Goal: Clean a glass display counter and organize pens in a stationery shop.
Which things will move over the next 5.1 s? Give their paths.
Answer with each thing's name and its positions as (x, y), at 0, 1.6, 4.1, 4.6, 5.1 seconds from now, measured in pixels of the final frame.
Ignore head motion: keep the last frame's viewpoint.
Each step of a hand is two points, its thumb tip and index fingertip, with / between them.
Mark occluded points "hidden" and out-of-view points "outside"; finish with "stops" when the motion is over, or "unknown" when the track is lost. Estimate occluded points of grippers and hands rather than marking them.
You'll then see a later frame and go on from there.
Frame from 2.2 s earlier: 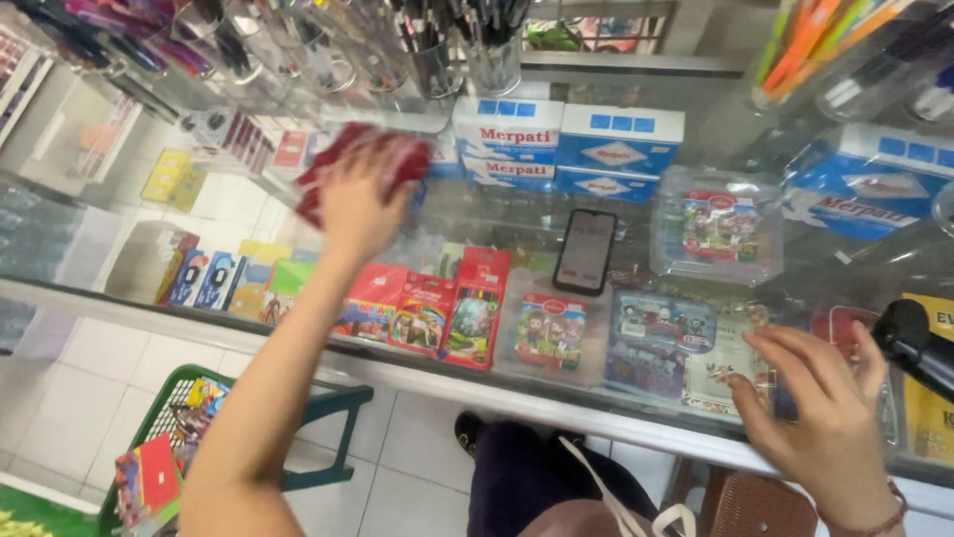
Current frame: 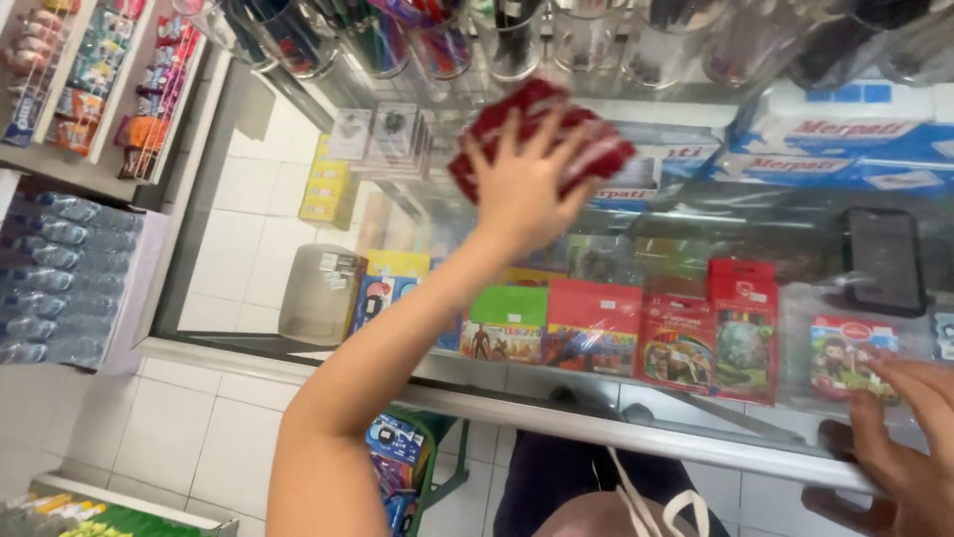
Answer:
dark red patterned cloth: (540, 146) (303, 110) hidden hidden hidden
left hand: (599, 186)/(590, 125) (363, 122)/(335, 70) (719, 536)/(713, 517) outside (468, 525)/(460, 511)
right hand: (841, 427)/(853, 389) (903, 323)/(914, 310) unknown

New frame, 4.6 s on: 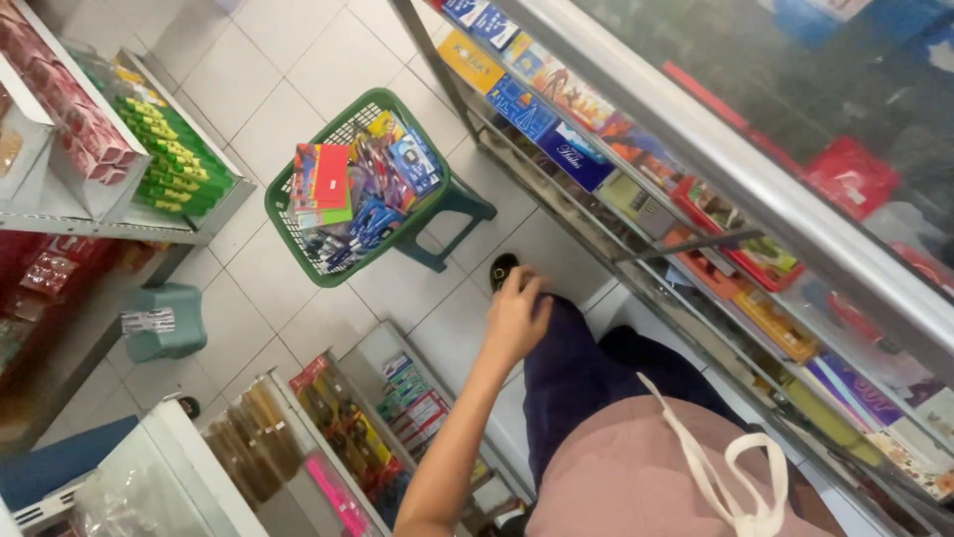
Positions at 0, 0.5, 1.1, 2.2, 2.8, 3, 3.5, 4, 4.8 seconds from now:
red grip pen: hidden hidden hidden hidden hidden (372, 91) (739, 5) outside outside
black grip pen: hidden hidden hidden hidden hidden (357, 98) outside outside outside
clear pen with dark blue cap: hidden hidden hidden hidden hidden (361, 67) outside outside outside
blue grip pen with silver tip: hidden hidden hidden hidden hidden hidden (730, 43) outside outside
clear pen with black cap: hidden hidden hidden hidden hidden hidden (695, 62) outside outside
left hand: (547, 300)/(545, 282) (420, 239)/(419, 228) (363, 209)/(354, 202) (359, 208)/(353, 202) (337, 175)/(318, 150) (356, 121)/(343, 79) (700, 31)/outside outside outside

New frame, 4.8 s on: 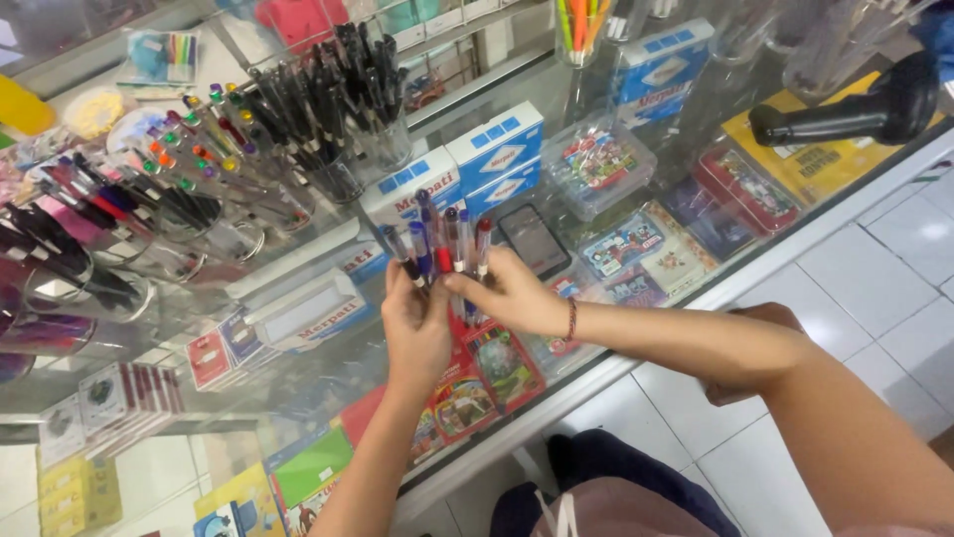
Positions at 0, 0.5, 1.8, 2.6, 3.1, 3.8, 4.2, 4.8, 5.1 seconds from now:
red grip pen: (444, 265) (459, 262) (415, 263) (451, 252) (466, 236) (455, 238) (413, 259) (336, 296) (336, 296)
black grip pen: (407, 265) (392, 257) (401, 277) (424, 268) (434, 256) (459, 283) (448, 300) (434, 323) (434, 323)
clear pen with dark blue cap: (429, 236) (416, 233) (413, 252) (447, 241) hidden hidden hidden (405, 298) (405, 298)
blue capped gel pen: (422, 257) (402, 256) (404, 267) (430, 253) (444, 248) (455, 263) (444, 279) (427, 302) (427, 302)
blue grip pen with silver tip: (464, 254) (473, 273) (488, 278) hidden hidden (515, 282) (489, 279) (492, 268) (524, 292)
clear pen with dark red cap: (483, 257) (481, 267) (496, 281) (486, 288) (482, 275) (515, 265) (440, 281) (328, 325) (364, 324)
clear pen with black cap: (455, 254) (467, 266) (453, 279) (465, 276) (466, 267) (493, 264) (460, 301) (333, 317) (370, 310)
left hand: (444, 278)/(442, 255) (436, 279)/(432, 259) (441, 295)/(428, 272) (456, 287)/(447, 257) (461, 277)/(454, 254) (451, 308)/(432, 259) (457, 291)/(460, 282) (313, 288)/(330, 282) (385, 287)/(406, 296)
right hand: (449, 282)/(437, 273) (450, 277)/(436, 262) (460, 261)/(453, 272) (485, 272)/(449, 250) (472, 260)/(458, 254) (492, 217)/(487, 244) (459, 295)/(450, 311) (495, 218)/(461, 252) (473, 308)/(453, 269)

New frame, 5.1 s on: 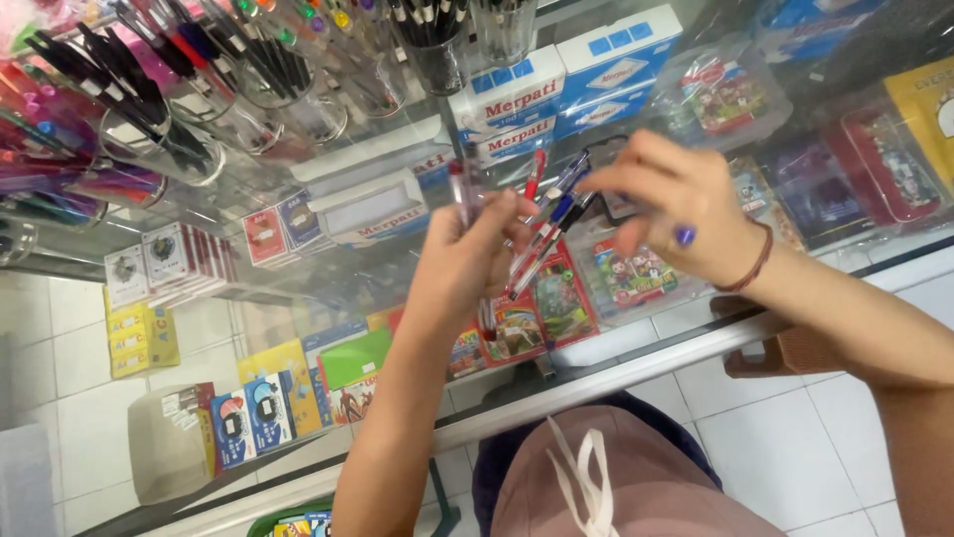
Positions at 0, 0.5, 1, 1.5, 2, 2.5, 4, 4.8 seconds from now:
black grip pen: (546, 246) (541, 244) (582, 261) (582, 261) (582, 261) (596, 259) outside outside
clear pen with dark blue cap: (546, 212) (534, 227) (526, 236) (561, 200) (562, 152) (576, 150) (592, 245) (580, 232)
blue capped gel pen: (553, 221) (544, 225) (538, 229) (578, 204) (659, 101) hidden hidden hidden
blue grip pen with silver tip: (681, 236) (513, 211) (470, 177) (527, 180) (513, 181) (514, 190) (571, 267) (569, 261)
clear pen with dark red cap: (470, 231) (460, 225) (434, 207) (511, 210) (481, 210) (473, 225) (548, 302) (555, 294)
clear pen with black cap: (479, 216) (471, 219) (437, 192) (519, 195) (486, 189) (475, 199) (556, 288) (560, 281)
left hand: (504, 193)/(521, 209) (502, 192)/(521, 208) (459, 182)/(481, 197) (544, 222)/(519, 202) (536, 217)/(527, 210) (544, 230)/(538, 217) (544, 295)/(548, 264) (540, 287)/(540, 260)
right hand: (619, 243)/(585, 188) (561, 212)/(554, 184) (572, 216)/(549, 191) (598, 211)/(572, 189) (702, 58)/(674, 43) (624, 219)/(607, 186) outside outside

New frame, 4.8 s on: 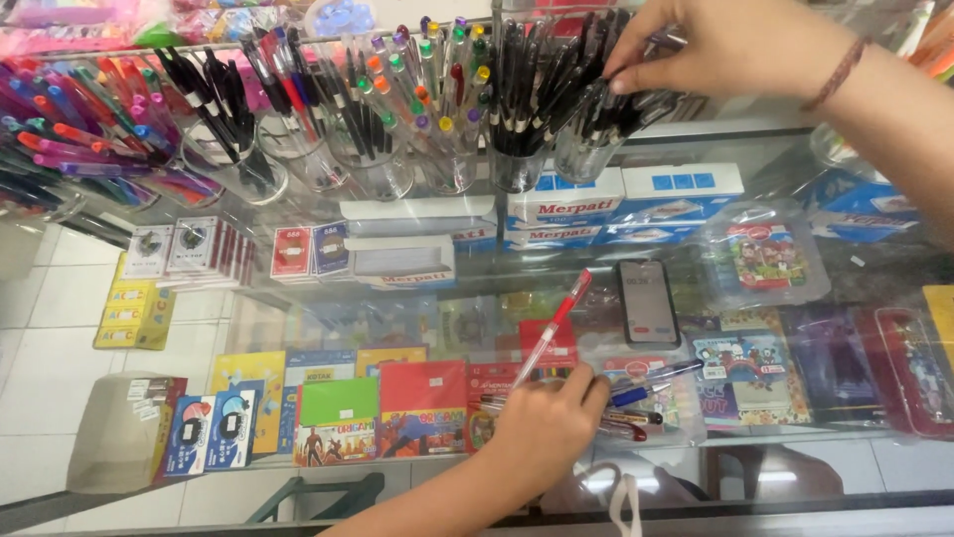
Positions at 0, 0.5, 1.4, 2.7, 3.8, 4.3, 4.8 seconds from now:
clear pen with dark blue cap: (648, 379) (666, 336) outside outside hidden hidden hidden
blue grip pen with silver tip: (623, 397) (621, 361) (895, 404) (854, 352) outside outside outside
clear pen with dark red cap: (599, 425) (585, 398) (825, 425) (814, 371) outside outside (943, 301)
clear pen with black cap: (608, 413) (596, 381) (849, 411) (829, 358) outside outside outside
left hand: (585, 411)/(594, 384) (608, 409)/(609, 376) (926, 481)/(912, 442) (865, 393)/(863, 384) outside outside outside
right hand: (620, 95)/(620, 70) (790, 139)/(759, 114) outside outside outside outside outside

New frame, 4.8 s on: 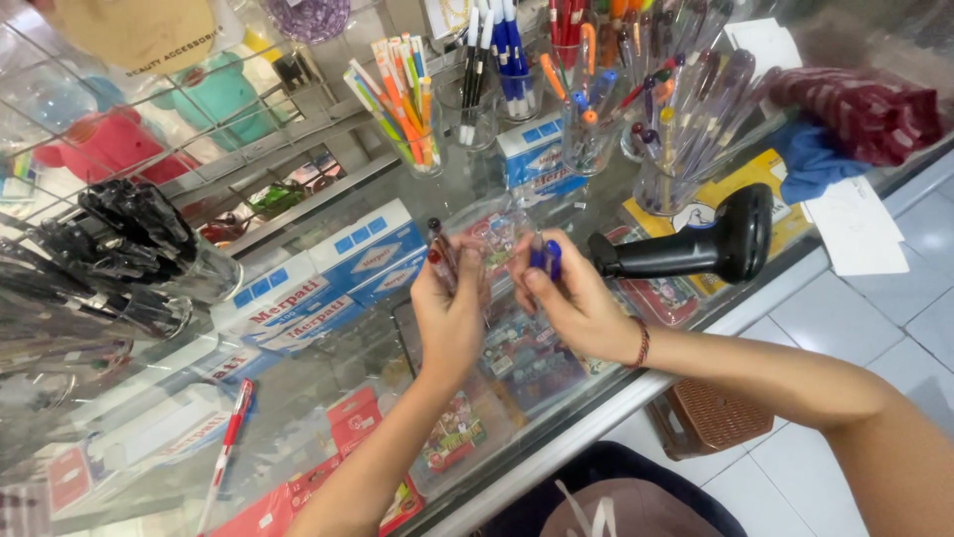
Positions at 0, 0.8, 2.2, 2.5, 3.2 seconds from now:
blue capped gel pen: (553, 261) (656, 319) (669, 298) (704, 282) (607, 395)
blue grip pen with silver tip: (537, 257) (641, 318) (656, 312) (683, 294) (576, 400)
left hand: (472, 250)/(479, 244) outside (625, 29)/(590, 46) unknown
right hand: (523, 273)/(516, 261) (628, 328)/(617, 314) (650, 332)/(635, 297) (662, 311)/(653, 283) (557, 424)/(541, 341)

